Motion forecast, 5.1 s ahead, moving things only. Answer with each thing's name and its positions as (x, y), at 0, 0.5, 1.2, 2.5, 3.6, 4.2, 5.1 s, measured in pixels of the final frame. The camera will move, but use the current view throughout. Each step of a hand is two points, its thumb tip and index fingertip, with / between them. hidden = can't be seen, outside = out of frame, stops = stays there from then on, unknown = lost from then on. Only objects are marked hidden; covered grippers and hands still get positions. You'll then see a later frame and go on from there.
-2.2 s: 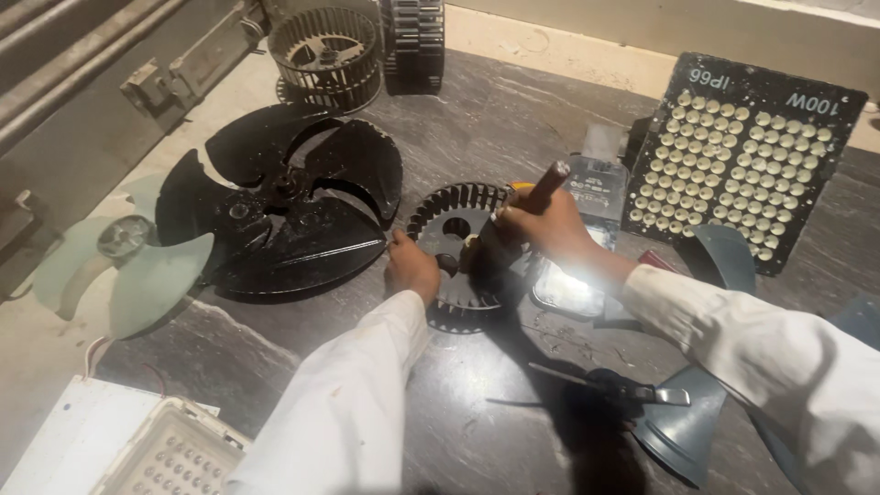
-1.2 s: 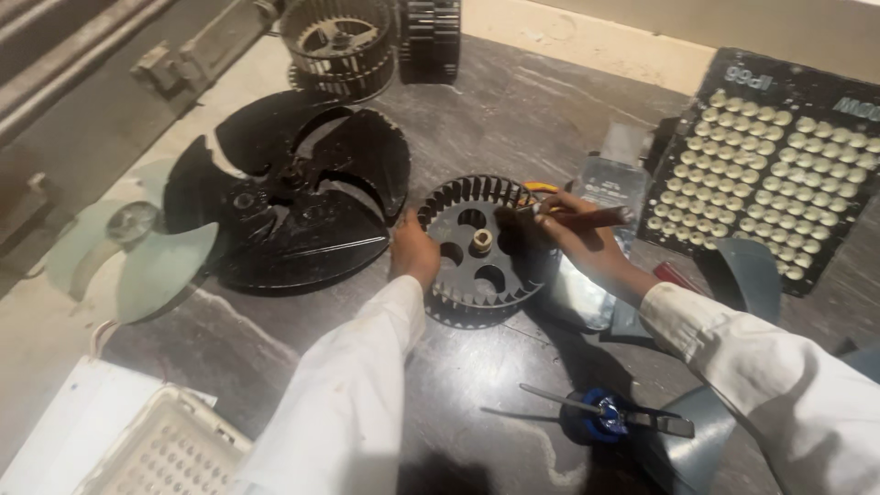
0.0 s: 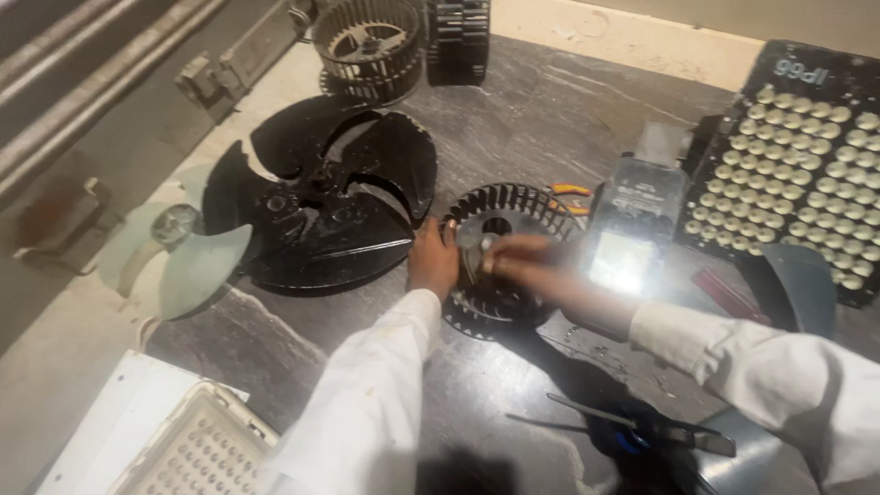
dark blower wheel with brass hub: (507, 256) (499, 262) (483, 247) stops
paintbrush with dark red handle: (502, 254) (599, 274) (505, 430) stops
blue pump oil can: (626, 432) (626, 432) (626, 432) (564, 304) (563, 301) (564, 301) (644, 388)
left hand: (450, 226)/(441, 224) (442, 234)/(438, 218) (433, 238)/(412, 228) (443, 239)/(434, 202) stops
right hand: (491, 259)/(484, 254) (635, 279)/(607, 267) (713, 427)/(688, 387) (565, 236)/(581, 276) (585, 230)/(593, 271) (590, 239)/(592, 271) (712, 387)/(686, 388)

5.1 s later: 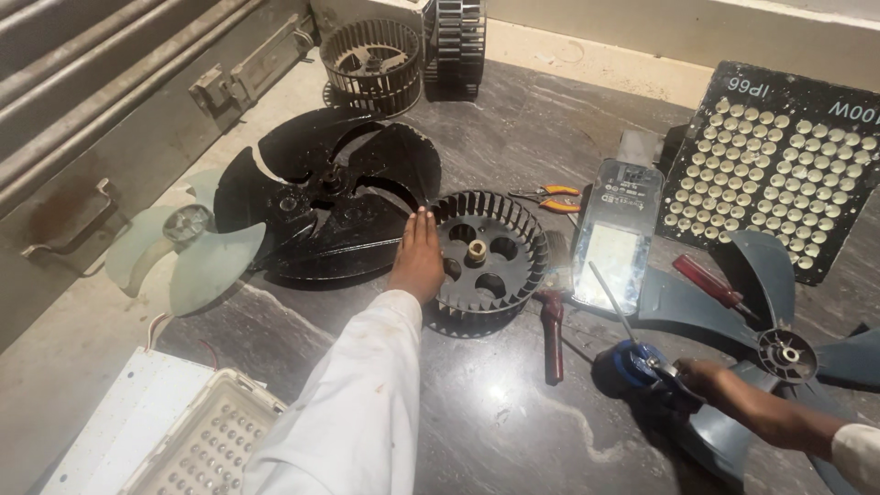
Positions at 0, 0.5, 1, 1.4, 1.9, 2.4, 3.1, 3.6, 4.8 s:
dark blower wheel with brass hub: (476, 257) (479, 258) (480, 258) (478, 262) (485, 263) (498, 271) (498, 277) (497, 278) (500, 265)
paintbrush with dark red handle: (553, 305) (553, 305) (545, 311) (568, 193) (516, 220) (524, 218) (540, 224) (553, 235) (554, 241)
left hand: (435, 250)/(426, 212) (432, 261)/(427, 212) (437, 261)/(428, 209) (438, 265)/(426, 213) (441, 270)/(430, 216) (450, 266)/(447, 218) (442, 263)/(455, 216) (441, 263)/(453, 212) (454, 263)/(445, 213)
right hand: (693, 375)/(669, 381) (577, 363)/(542, 335) (536, 354)/(526, 355) (578, 207)/(561, 197) (509, 226)/(503, 221) (517, 209)/(519, 205) (541, 228)/(531, 230) (541, 242)/(537, 246) (551, 233)/(548, 237)

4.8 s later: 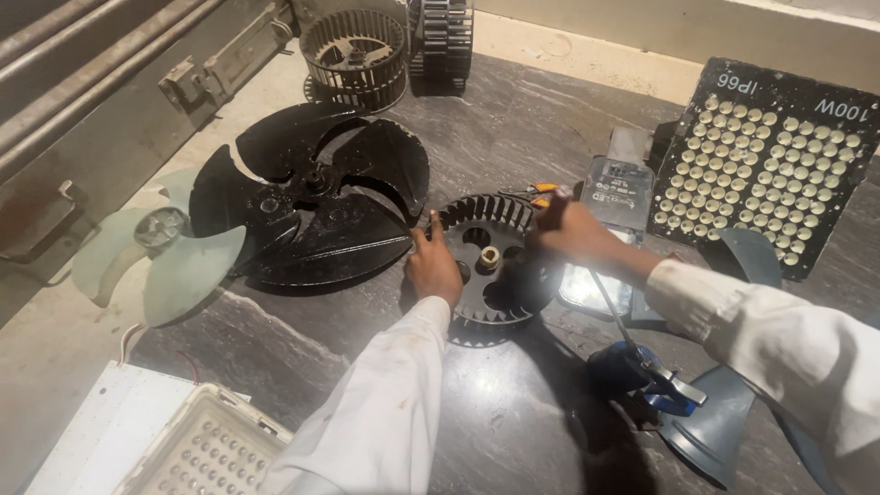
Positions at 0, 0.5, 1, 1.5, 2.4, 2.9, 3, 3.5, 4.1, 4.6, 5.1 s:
dark blower wheel with brass hub: (490, 263) (488, 257) (489, 257) (486, 254) (479, 257) (481, 254) (484, 256) (508, 239) (504, 235) (513, 232) (510, 244)
paintbrush with dark red handle: (543, 238) (543, 228) (515, 258) (517, 241) (540, 258) (551, 243) (561, 243) (588, 238) (563, 229) (536, 235) (546, 215)
left hand: (442, 261)/(432, 211) (439, 257)/(425, 209) (442, 256)/(423, 207) (439, 254)/(424, 208) (425, 257)/(408, 245) (430, 260)/(409, 243) (431, 260)/(411, 241) (459, 243)/(438, 218) (450, 235)/(435, 215) (455, 213)/(452, 216) (464, 221)/(444, 215)
right hand: (540, 230)/(538, 234) (530, 227)/(536, 224) (513, 256)/(519, 255) (502, 243)/(495, 251) (533, 254)/(525, 253) (539, 235)/(541, 241) (545, 237)/(545, 242) (572, 231)/(582, 240) (543, 221)/(562, 241) (530, 230)/(528, 241) (536, 205)/(536, 217)

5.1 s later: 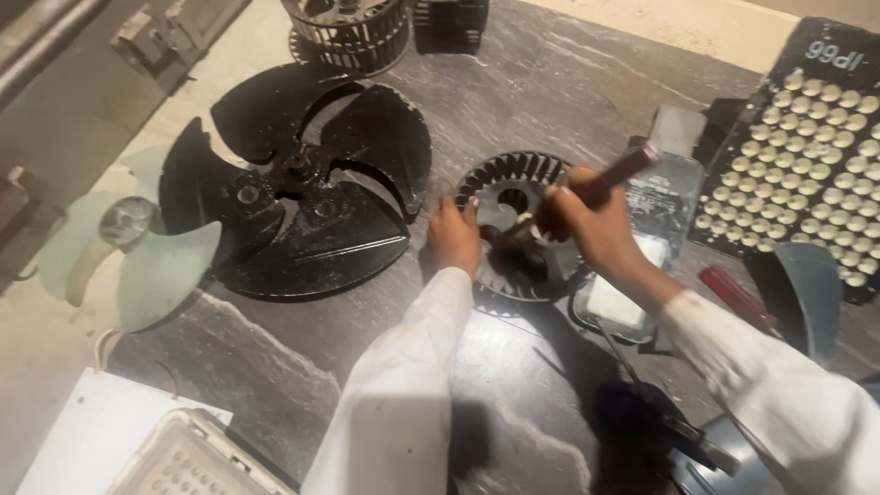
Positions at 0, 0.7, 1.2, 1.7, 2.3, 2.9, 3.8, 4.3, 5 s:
paintbrush with dark red handle: (567, 203) (529, 217) (573, 192) (536, 209) (559, 215) (563, 228) (566, 236) (533, 217) (525, 226)
left hand: (473, 200)/(452, 190) (458, 207)/(462, 215) (449, 215)/(455, 219) (447, 214)/(452, 218) (447, 211)/(452, 213) (444, 205)/(448, 209) (443, 205)/(445, 207) (439, 204)/(442, 206) (436, 203)/(436, 202)
right hand: (557, 191)/(556, 205) (511, 195)/(528, 210) (565, 175)/(559, 189) (542, 187)/(537, 193) (548, 198)/(545, 214) (550, 215)/(542, 215) (561, 247)/(563, 247) (532, 242)/(510, 230) (506, 231)/(493, 229)

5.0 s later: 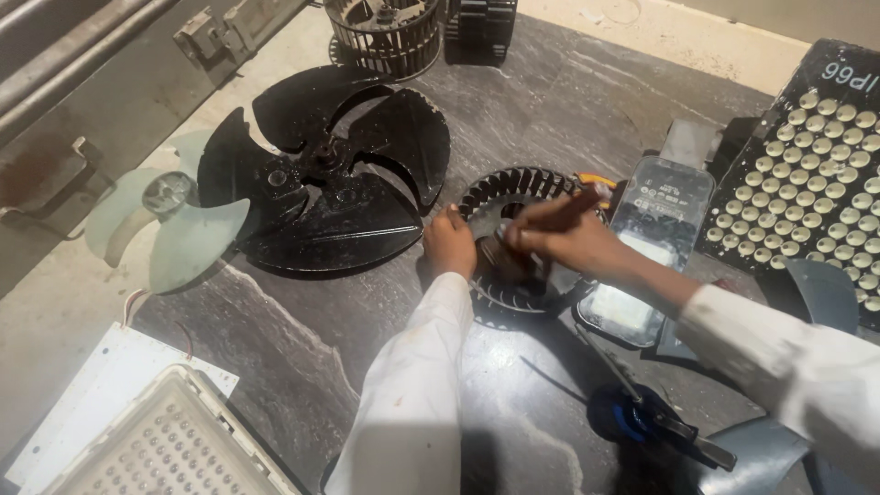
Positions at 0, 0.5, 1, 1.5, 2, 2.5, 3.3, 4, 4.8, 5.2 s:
paintbrush with dark red handle: (536, 230) (567, 213) (566, 199) (555, 211) (551, 224) (557, 216) (612, 246) (621, 272) (634, 260) (614, 264)
left hand: (453, 206)/(454, 207) (456, 202)/(456, 207) (478, 203)/(463, 210) (476, 202)/(461, 208) (475, 202)/(465, 211) (479, 204)/(465, 212) (487, 218)/(466, 217) (488, 223)/(474, 222) (486, 218)/(477, 206) (480, 215)/(470, 205)
right hand: (518, 233)/(505, 231) (551, 235)/(551, 242) (553, 212)/(546, 212) (534, 228)/(532, 236) (530, 220)/(542, 230) (538, 226)/(536, 235) (598, 231)/(591, 245) (612, 261)/(607, 269) (634, 245)/(624, 248) (614, 254)/(608, 262)

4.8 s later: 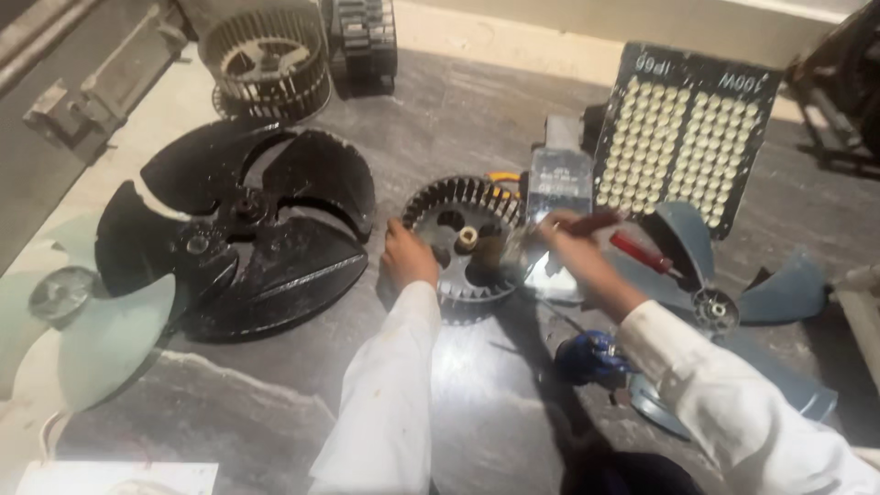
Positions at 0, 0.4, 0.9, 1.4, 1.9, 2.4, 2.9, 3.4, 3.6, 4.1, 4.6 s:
dark blower wheel with brass hub: (466, 243) (462, 244) (455, 246) (452, 246) (455, 245) (464, 243) (454, 244) (456, 244) (460, 241) (462, 246) (456, 265)
paintbrush with dark red handle: (545, 238) (532, 245) (504, 234) (490, 227) (466, 219) (487, 213) (480, 216) (509, 215) (494, 250) (498, 196) (494, 220)
left hand: (410, 234)/(399, 225) (404, 233)/(391, 226) (400, 237)/(384, 229) (397, 235)/(383, 232) (403, 238)/(388, 233) (397, 218)/(394, 228) (404, 235)/(384, 236) (402, 229)/(386, 231) (405, 227)/(388, 230) (409, 231)/(395, 239) (399, 248)/(388, 251)
right hand: (542, 225)/(534, 230) (530, 236)/(526, 245) (490, 246)/(483, 248) (504, 249)/(489, 248) (474, 222)/(476, 219) (492, 232)/(474, 229) (496, 188)/(479, 185) (496, 212)/(490, 211) (488, 237)/(488, 225) (486, 213)/(483, 197) (487, 241)/(483, 224)

